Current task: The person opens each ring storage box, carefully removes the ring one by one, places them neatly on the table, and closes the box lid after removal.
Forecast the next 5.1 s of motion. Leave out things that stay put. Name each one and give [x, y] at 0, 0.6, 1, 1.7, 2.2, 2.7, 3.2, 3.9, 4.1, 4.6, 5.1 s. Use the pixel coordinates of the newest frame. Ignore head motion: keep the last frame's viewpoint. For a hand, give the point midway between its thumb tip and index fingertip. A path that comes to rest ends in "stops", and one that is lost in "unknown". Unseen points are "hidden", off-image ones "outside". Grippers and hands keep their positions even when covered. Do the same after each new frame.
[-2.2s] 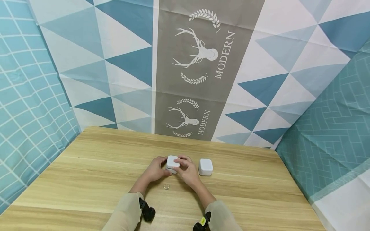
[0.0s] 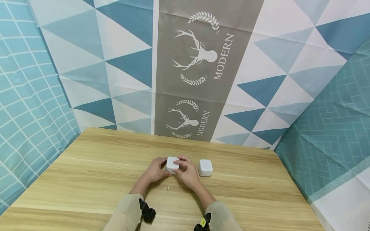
right hand: [170, 168] [171, 166] [171, 166] [174, 164] [175, 161] [180, 159] [188, 158] [200, 159] [203, 159] [207, 160] [208, 162]

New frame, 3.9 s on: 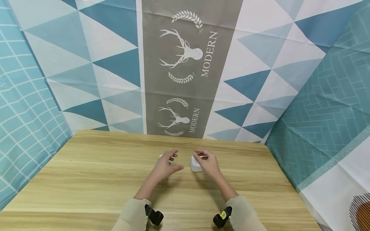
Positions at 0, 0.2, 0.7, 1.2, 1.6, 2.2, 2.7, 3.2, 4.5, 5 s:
left hand: [177, 160] [180, 160] [184, 164] [189, 165] stops
right hand: [191, 155] [193, 155] [197, 156] [199, 158] [199, 159] [199, 161] [197, 163] stops

